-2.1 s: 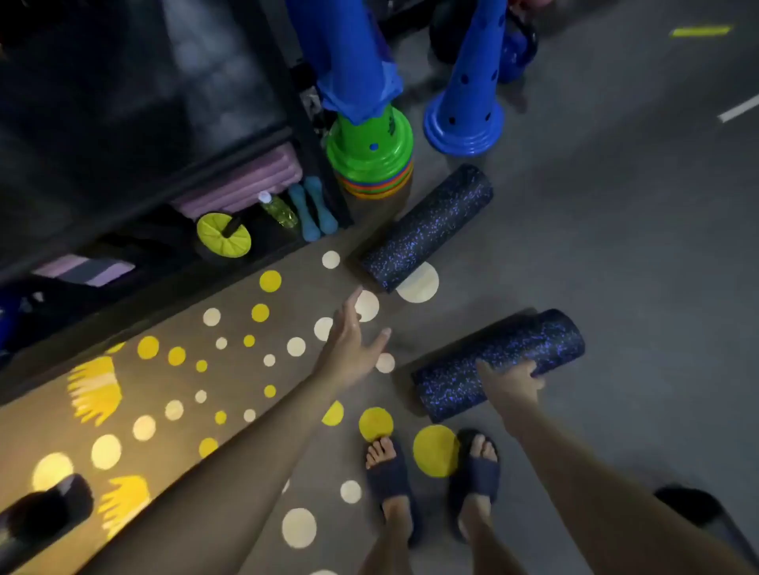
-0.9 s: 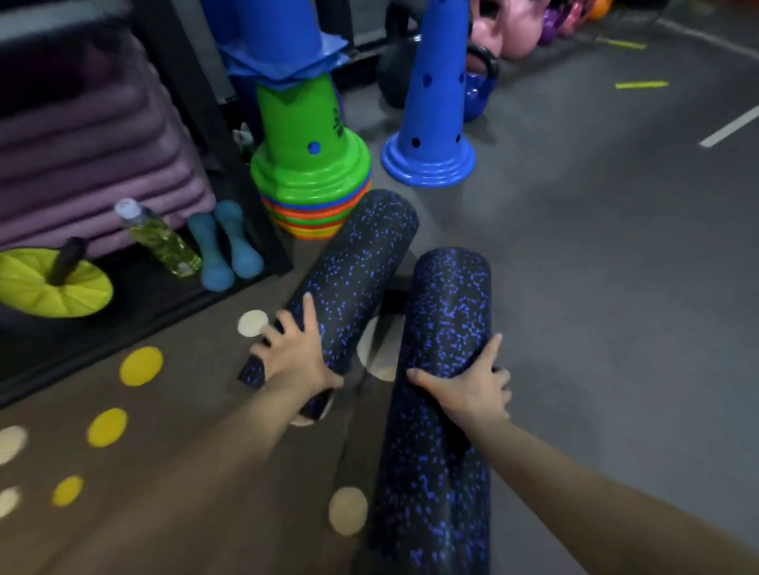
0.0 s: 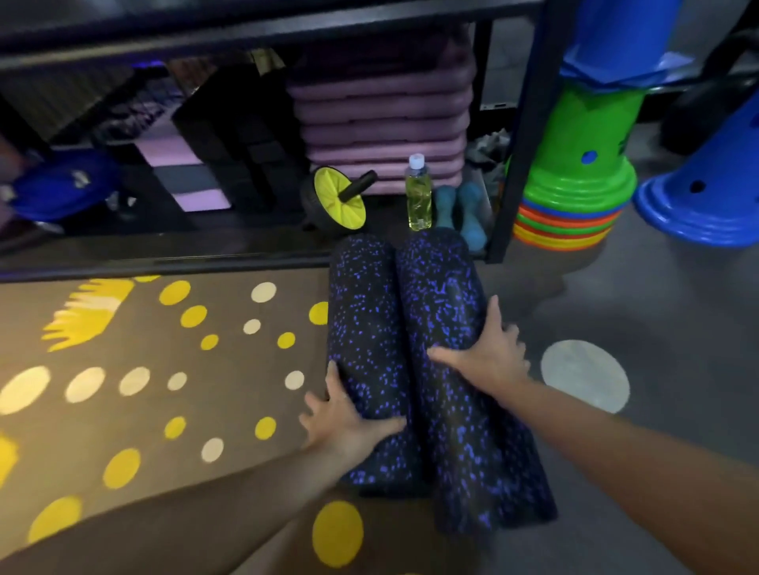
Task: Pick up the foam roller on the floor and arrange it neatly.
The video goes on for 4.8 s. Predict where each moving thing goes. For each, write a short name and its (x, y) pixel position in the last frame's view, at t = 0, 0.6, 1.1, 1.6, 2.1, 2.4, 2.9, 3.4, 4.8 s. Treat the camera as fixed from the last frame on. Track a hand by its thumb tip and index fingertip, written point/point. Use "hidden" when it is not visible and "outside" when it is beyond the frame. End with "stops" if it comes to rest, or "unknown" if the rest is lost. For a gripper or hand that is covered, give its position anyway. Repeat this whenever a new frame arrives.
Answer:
black foam roller with blue speckles: (374, 356) (373, 356) (302, 322) stops
black foam roller with blue speckles: (468, 373) (466, 362) hidden hidden hidden hidden hidden (275, 265) hidden
black foam roller with blue speckles: hidden hidden outside outside outside outside outside outside (78, 370)
black foam roller with blue speckles: outside outside outside outside outside outside outside (157, 339) (196, 344)
left hand: (408, 424)/(328, 361) (394, 426)/(351, 352) outside outside outside outside outside (62, 386)/(0, 356) outside
right hand: (427, 352)/(499, 296) (432, 322)/(456, 292) (71, 411)/(83, 377) outside outside outside outside (80, 362)/(168, 313) outside

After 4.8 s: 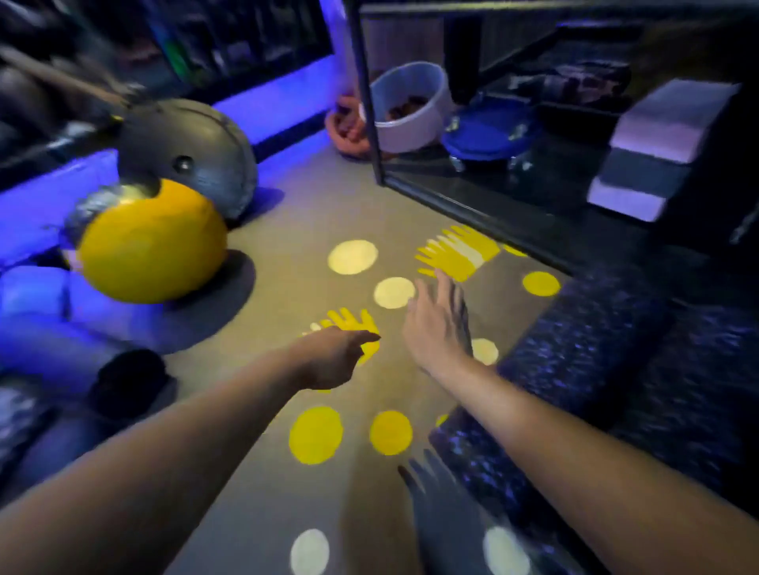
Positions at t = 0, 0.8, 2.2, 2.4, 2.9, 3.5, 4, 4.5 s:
black foam roller with blue speckles: (77, 362) (77, 362) (205, 299) (330, 274) (402, 334) (377, 315) (413, 330) (465, 329)
pastel pink-blue knobby foam roller: (18, 415) (18, 415) outside (49, 324) (329, 297) (304, 342) (358, 315) (392, 318)
left hand: (351, 354)/(373, 332) outside outside (98, 351)/(39, 277) (373, 300)/(337, 215) (316, 363)/(298, 313) (361, 335)/(352, 285) (385, 371)/(378, 315)
right hand: (414, 303)/(420, 283) (107, 428)/(121, 392) (219, 385)/(243, 281) (310, 370)/(369, 283) (411, 385)/(462, 351) (335, 360)/(346, 334) (390, 373)/(415, 346) (389, 401)/(419, 352)

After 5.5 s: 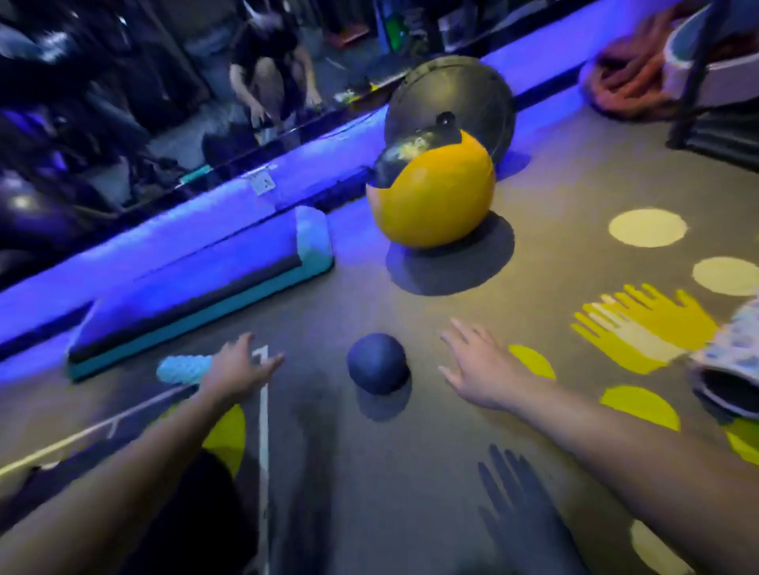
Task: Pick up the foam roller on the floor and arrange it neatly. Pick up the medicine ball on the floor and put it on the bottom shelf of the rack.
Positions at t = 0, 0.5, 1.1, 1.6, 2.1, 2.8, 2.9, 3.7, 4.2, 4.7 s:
small turquoise textured foam roller: (192, 370) (192, 370) (198, 363) (336, 339) (610, 315) (717, 280) (718, 280) (701, 294) stops
small dark blue ball: (377, 363) (367, 362) (364, 356) (451, 405) (721, 449) outside outside outside stops
yellow and black 2KG medicine ball: (431, 187) (431, 187) (431, 187) (431, 187) (431, 187) (431, 187) (431, 187) (431, 187) (431, 187) (429, 204)
left hand: (281, 359)/(248, 339) (327, 371)/(310, 352) (254, 359)/(240, 358) (371, 374)/(326, 357) (586, 397)/(555, 301) (685, 336)/(665, 288) (685, 331)/(663, 291) (384, 196)/(418, 183) (316, 63)/(318, 80) (368, 140)/(350, 169)
right hand: (439, 367)/(445, 330) (361, 387)/(384, 330) (344, 386)/(359, 333) (449, 444)/(435, 375) (748, 518)/(696, 393) outside/(739, 434) outside/(738, 430) (578, 243)/(584, 246) (438, 19)/(455, 41) (431, 91)/(449, 96)

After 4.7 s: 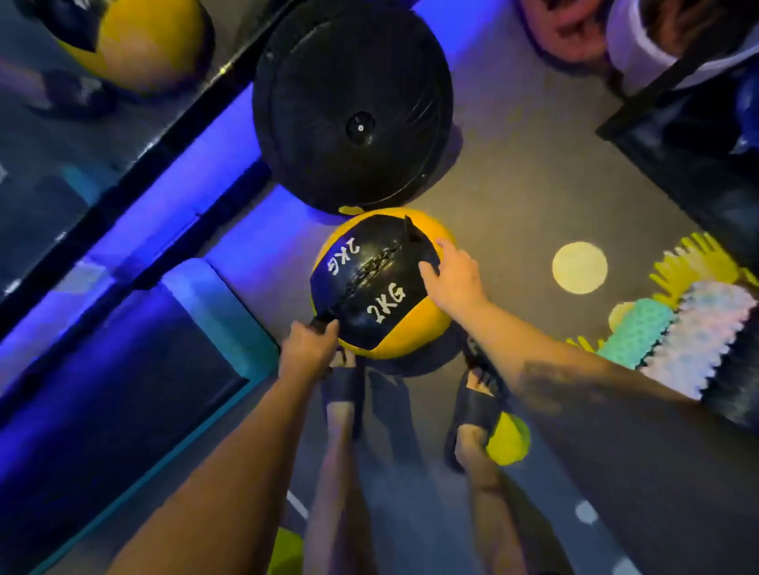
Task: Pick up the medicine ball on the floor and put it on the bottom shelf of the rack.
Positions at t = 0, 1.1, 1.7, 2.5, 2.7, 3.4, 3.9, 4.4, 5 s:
yellow and black 2KG medicine ball: (385, 282) (568, 255) (598, 226) (594, 215) stops
left hand: (335, 322)/(313, 343) (589, 187)/(580, 206) (663, 235)/(659, 221) outside outside outside outside outside outside
right hand: (420, 262)/(435, 244) (729, 282)/(723, 288) (738, 329)/(740, 318) outside outside outside outside outside outside

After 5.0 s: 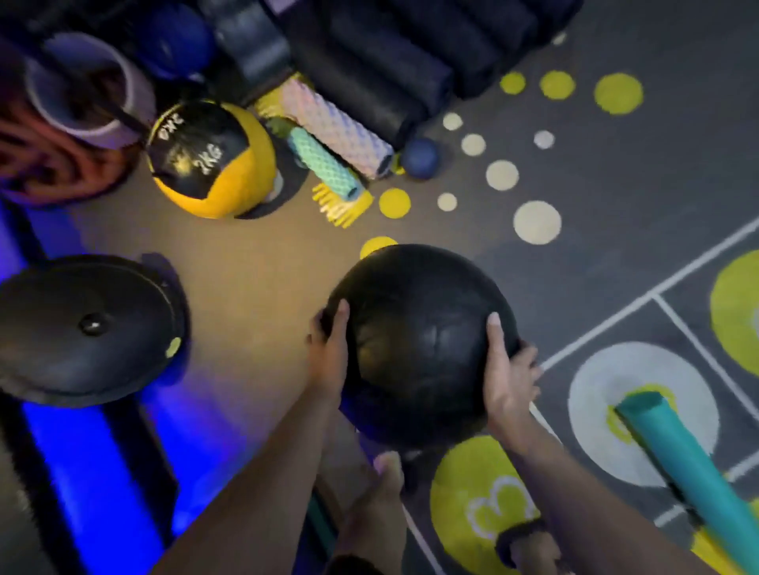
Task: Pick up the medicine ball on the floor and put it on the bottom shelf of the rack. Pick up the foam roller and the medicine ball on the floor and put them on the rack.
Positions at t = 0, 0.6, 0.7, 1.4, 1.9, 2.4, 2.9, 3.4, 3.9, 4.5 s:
large black medicine ball: (421, 346) (283, 246) (280, 228) stops
smooth teal foam roller: (694, 474) (694, 474) (694, 474) (694, 474) (694, 474) (694, 474) (694, 474) (694, 474) (681, 461) (680, 475)
small black and purple medicine ball: outside outside outside outside outside outside outside outside outside (723, 543)
left hand: (342, 304)/(335, 308) (214, 194)/(211, 188) (245, 201)/(246, 192) (218, 189)/(234, 173) (245, 113)/(257, 107) (567, 385)/(575, 384) outside outside (698, 518)/outside (750, 514)/(723, 483)
right hand: (500, 316)/(521, 338) (286, 191)/(322, 208) (258, 208)/(295, 200) (262, 198)/(279, 186) (309, 197)/(337, 176) (594, 536)/(605, 530) outside outside outside outside

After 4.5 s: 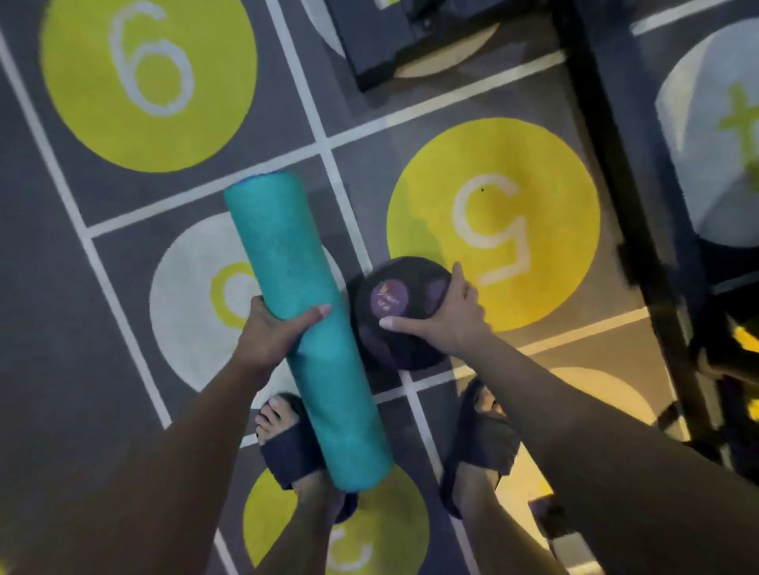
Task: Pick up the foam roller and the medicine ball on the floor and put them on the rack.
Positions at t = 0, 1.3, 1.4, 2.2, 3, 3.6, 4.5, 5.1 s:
smooth teal foam roller: (308, 332) outside outside outside outside outside outside outside
small black and purple medicine ball: (407, 313) outside outside outside outside outside stops
right hand: (381, 321)/(457, 265) outside unknown

